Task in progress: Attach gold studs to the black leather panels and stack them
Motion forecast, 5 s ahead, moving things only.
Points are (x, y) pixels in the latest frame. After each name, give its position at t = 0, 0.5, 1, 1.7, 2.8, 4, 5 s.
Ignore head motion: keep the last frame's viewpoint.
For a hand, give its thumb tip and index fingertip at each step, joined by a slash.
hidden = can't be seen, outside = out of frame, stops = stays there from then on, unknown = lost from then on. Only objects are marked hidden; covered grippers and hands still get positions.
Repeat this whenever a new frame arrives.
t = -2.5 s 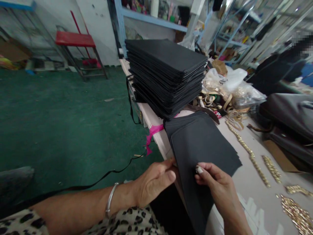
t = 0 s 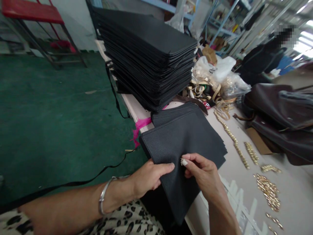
black leather panel: (180, 163) (210, 163) outside outside (232, 218) (229, 213) (229, 215)
gold stud: (182, 161) hidden hidden hidden (226, 228) (227, 228) (225, 226)
left hand: (180, 163)/(171, 173) (183, 178)/(193, 169) (203, 230)/(232, 223) outside/(224, 229) outside outside outside
right hand: (183, 160)/(182, 160) (195, 169)/(200, 171) outside/(264, 228) unknown

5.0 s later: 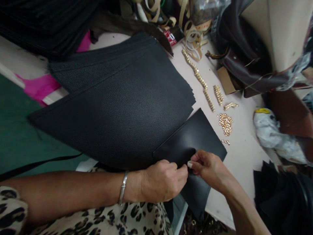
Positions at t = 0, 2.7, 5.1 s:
black leather panel: (192, 157) (246, 195) (246, 195)
black leather panel: (122, 108) (122, 108) (135, 129)
gold stud: hidden (161, 186) (133, 133)
left hand: (181, 185)/(185, 176) (181, 194)/(177, 173) (114, 141)/(123, 150)
right hand: (190, 163)/(192, 166) (162, 191)/(159, 188) (127, 133)/(136, 130)

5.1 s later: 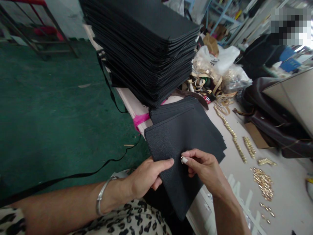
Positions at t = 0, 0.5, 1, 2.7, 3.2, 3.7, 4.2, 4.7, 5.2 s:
black leather panel: (181, 157) (188, 161) (216, 200) (207, 197) (209, 200) (211, 195) (208, 204) (199, 188) (213, 197)
gold stud: (182, 159) (195, 170) hidden hidden (219, 215) (219, 218) (216, 217) (219, 212) outside
left hand: (175, 161)/(175, 170) (194, 182)/(196, 174) (198, 224)/(222, 213) (198, 231)/(219, 222) outside/(219, 226) outside/(219, 226) outside/(218, 228) (197, 218)/(218, 229) outside
right hand: (181, 157)/(182, 157) (197, 169)/(202, 167) unknown

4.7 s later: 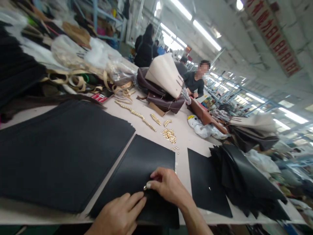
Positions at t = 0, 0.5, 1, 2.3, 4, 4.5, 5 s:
black leather panel: (142, 180) (153, 178) (207, 177) stops
black leather panel: (61, 157) (61, 157) (61, 157) (61, 157) (61, 157) (55, 168) (56, 173)
gold stud: (145, 188) (159, 193) hidden hidden hidden hidden hidden
gold stud: hidden hidden (134, 206) (123, 211) outside (73, 162) (64, 172)
left hand: (128, 215)/(147, 202) (143, 226)/(153, 205) (134, 187)/(145, 176) (123, 212)/(132, 198) outside/(96, 226) outside/(6, 212) (25, 186)/(27, 200)
right hand: (153, 184)/(153, 179) (185, 182)/(181, 171) unknown

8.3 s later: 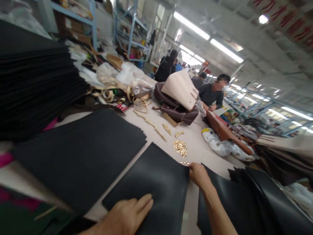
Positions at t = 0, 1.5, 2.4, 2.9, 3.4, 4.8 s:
black leather panel: hidden (141, 182) (158, 192) (228, 210) (218, 209) hidden
gold stud: hidden (152, 204) (153, 200) (227, 220) hidden hidden
right hand: (193, 169)/(188, 169) (156, 199)/(155, 203) (181, 200)/(185, 186) (251, 210)/(246, 196) (233, 200)/(234, 198) (99, 158)/(98, 156)

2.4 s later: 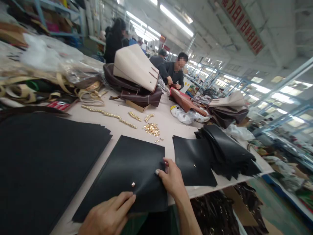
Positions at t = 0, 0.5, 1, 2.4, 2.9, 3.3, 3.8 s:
black leather panel: (130, 176) (194, 161) (189, 163) hidden hidden (111, 167) (111, 167)
black leather panel: (44, 173) (44, 173) (44, 173) (44, 173) (43, 176) (39, 183) (62, 188)
gold stud: (133, 185) (196, 167) hidden hidden hidden hidden hidden
gold stud: hidden hidden hidden (32, 180) (41, 177) (24, 190) (55, 197)
right hand: (159, 172)/(161, 160) (207, 153)/(205, 146) (198, 152)/(199, 151) (34, 180)/(33, 179) (34, 176)/(44, 173) (19, 190)/(27, 186) (48, 196)/(66, 185)

